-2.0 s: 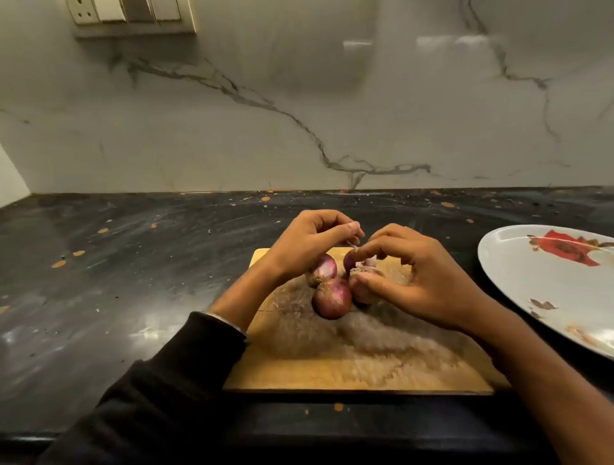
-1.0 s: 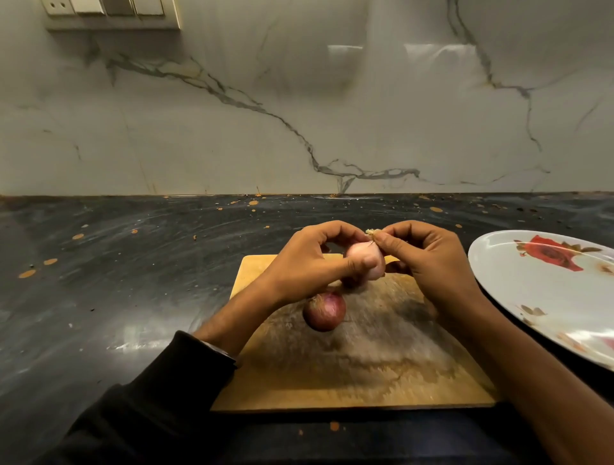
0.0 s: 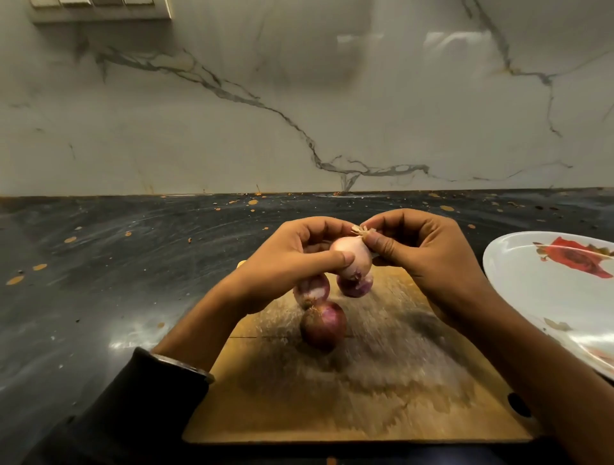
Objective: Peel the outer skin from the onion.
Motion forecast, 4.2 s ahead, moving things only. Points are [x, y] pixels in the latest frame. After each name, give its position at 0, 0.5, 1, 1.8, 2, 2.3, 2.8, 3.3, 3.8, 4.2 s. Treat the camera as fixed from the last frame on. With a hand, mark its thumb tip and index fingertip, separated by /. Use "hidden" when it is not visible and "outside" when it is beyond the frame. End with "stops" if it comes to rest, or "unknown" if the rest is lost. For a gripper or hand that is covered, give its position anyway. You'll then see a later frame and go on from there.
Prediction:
pale pink onion: [351, 257] [355, 258] [339, 235] [340, 238] [342, 240] [343, 241] [352, 252] [349, 248] [346, 243] [342, 243]
left hand: [347, 258]/[358, 232] [346, 246]/[359, 229] [329, 224]/[344, 223] [336, 233]/[343, 225] [343, 241]/[340, 226] [349, 256]/[343, 227] [355, 263]/[354, 231] [370, 274]/[354, 227] [362, 259]/[354, 226] [352, 227]/[357, 227]
right hand: [370, 238]/[365, 229] [372, 235]/[366, 232] [358, 245]/[358, 229] [362, 243]/[358, 234] [363, 247]/[360, 243] [372, 234]/[366, 225] [372, 234]/[365, 222] [371, 233]/[363, 232] [370, 237]/[363, 233] [368, 240]/[369, 254]

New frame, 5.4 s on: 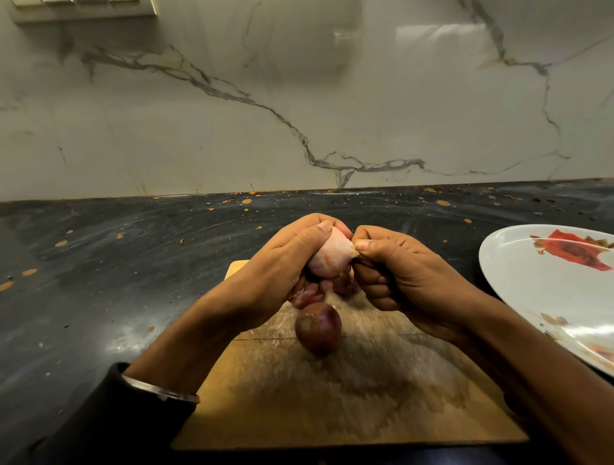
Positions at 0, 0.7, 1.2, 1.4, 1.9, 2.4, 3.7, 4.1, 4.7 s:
pale pink onion: [331, 252] [317, 248] [322, 248] [324, 250] [311, 248] [328, 254] [333, 255] [334, 254] [330, 250]
left hand: [329, 223]/[352, 240] [308, 204]/[346, 269] [316, 203]/[340, 247] [337, 223]/[338, 255] [312, 208]/[325, 264] [328, 213]/[334, 237] [328, 222]/[330, 230] [336, 228]/[333, 233] [335, 230]/[328, 227]
right hand: [357, 245]/[370, 263] [350, 234]/[346, 248] [353, 234]/[344, 241] [357, 234]/[350, 237] [359, 243]/[365, 281] [351, 242]/[348, 235] [358, 245]/[348, 239] [353, 244]/[356, 243] [353, 239]/[347, 235]

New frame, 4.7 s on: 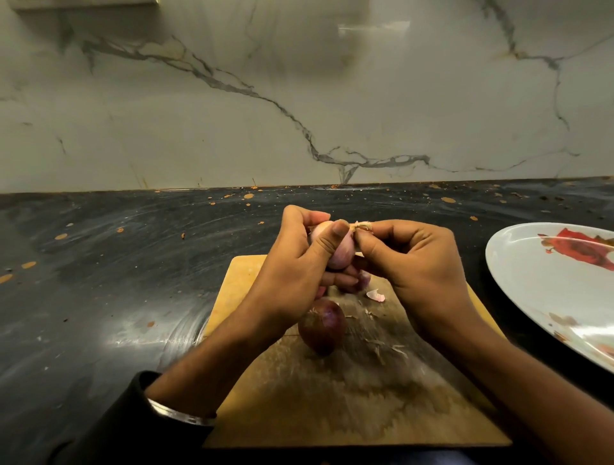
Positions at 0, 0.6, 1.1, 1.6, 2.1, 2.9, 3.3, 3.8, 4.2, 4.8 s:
pale pink onion: [335, 245] [331, 242] [337, 246] [336, 244] [342, 235] [337, 221] [336, 226] [342, 228] [345, 234] [337, 225]
left hand: [341, 225]/[333, 222] [340, 220]/[335, 215] [347, 231]/[340, 223] [344, 228]/[340, 217] [366, 255]/[349, 213] [318, 211]/[343, 205] [319, 212]/[337, 200] [332, 225]/[343, 201] [336, 232]/[347, 205] [340, 233]/[336, 200]
right hand: [359, 235]/[352, 231] [359, 236]/[349, 231] [359, 239]/[357, 244] [358, 242]/[359, 242] [366, 236]/[367, 228] [359, 262]/[355, 262] [351, 269]/[349, 280] [366, 232]/[364, 232] [369, 239]/[366, 244] [367, 252]/[366, 247]

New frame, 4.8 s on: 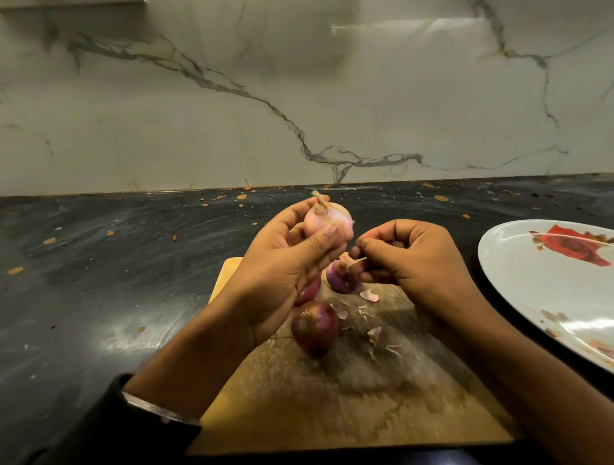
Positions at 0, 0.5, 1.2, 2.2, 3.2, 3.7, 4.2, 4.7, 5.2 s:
pale pink onion: [329, 225] [327, 224] [334, 236] [336, 233] [337, 236] [341, 243] [336, 238] [335, 229] [334, 224]
left hand: [331, 234]/[328, 200] [314, 220]/[326, 204] [343, 247]/[342, 213] [331, 234]/[338, 206] [329, 234]/[340, 213] [344, 246]/[348, 220] [345, 246]/[342, 215] [329, 231]/[335, 206] [324, 228]/[332, 204]
right hand: [359, 252]/[358, 247] [358, 255]/[354, 245] [359, 236]/[356, 230] [368, 227]/[368, 230] [359, 230]/[356, 221] [359, 233]/[359, 236] [363, 227]/[363, 229] [379, 228]/[374, 235] [378, 225]/[384, 225]

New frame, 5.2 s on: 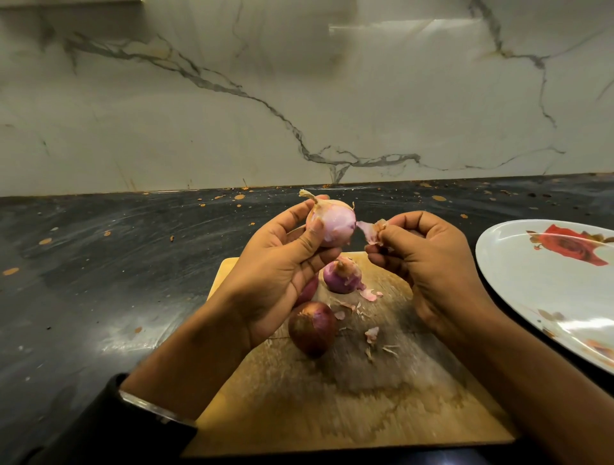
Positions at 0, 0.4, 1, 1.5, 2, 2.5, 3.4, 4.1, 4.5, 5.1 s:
pale pink onion: [331, 223] [333, 229] [328, 228] [327, 234] [333, 243] [335, 232] [328, 219] [340, 236] [339, 242] [341, 244]
left hand: [322, 228]/[330, 204] [326, 237]/[331, 206] [325, 238]/[329, 205] [337, 250]/[332, 214] [355, 272]/[332, 219] [333, 243]/[335, 212] [313, 223]/[322, 205] [332, 241]/[341, 210] [333, 247]/[342, 218] [336, 245]/[341, 219]
right hand: [376, 225]/[382, 225] [380, 239]/[366, 241] [357, 252]/[349, 264] [353, 236]/[349, 235] [354, 248]/[357, 249] [364, 238]/[368, 242] [361, 253]/[356, 260] [365, 226]/[361, 219] [364, 230]/[358, 227] [363, 228]/[360, 227]

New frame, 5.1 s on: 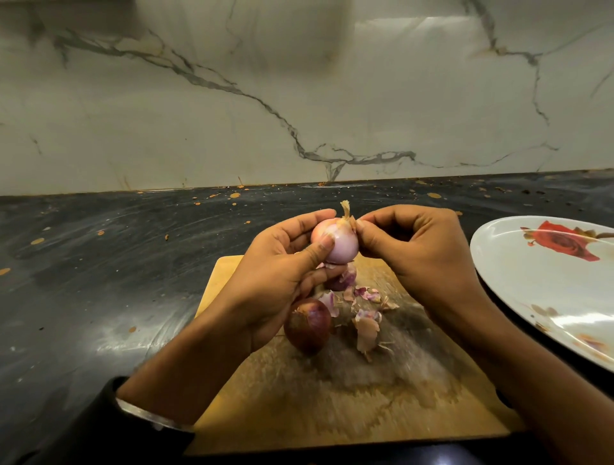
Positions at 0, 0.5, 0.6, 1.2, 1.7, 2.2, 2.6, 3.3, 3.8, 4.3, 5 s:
pale pink onion: [336, 241] [337, 237] [337, 237] [326, 229] [324, 227] [325, 231] stops
left hand: [331, 242]/[336, 217] [339, 245]/[342, 211] [337, 245]/[341, 209] [308, 222]/[329, 205] [311, 221]/[326, 206] [318, 227]/[324, 208] [324, 233]/[326, 210] [331, 238]/[328, 212] [334, 243]/[329, 211] [335, 238]/[335, 210] [333, 236]/[336, 210]
right hand: [358, 225]/[354, 224] [364, 221]/[357, 221] [367, 220]/[359, 219] [381, 224]/[362, 244] [346, 226]/[349, 217] [351, 231]/[347, 227] [355, 229]/[352, 233] [355, 226]/[348, 221] [355, 231]/[353, 232] [361, 224]/[359, 226] [355, 223]/[361, 226]

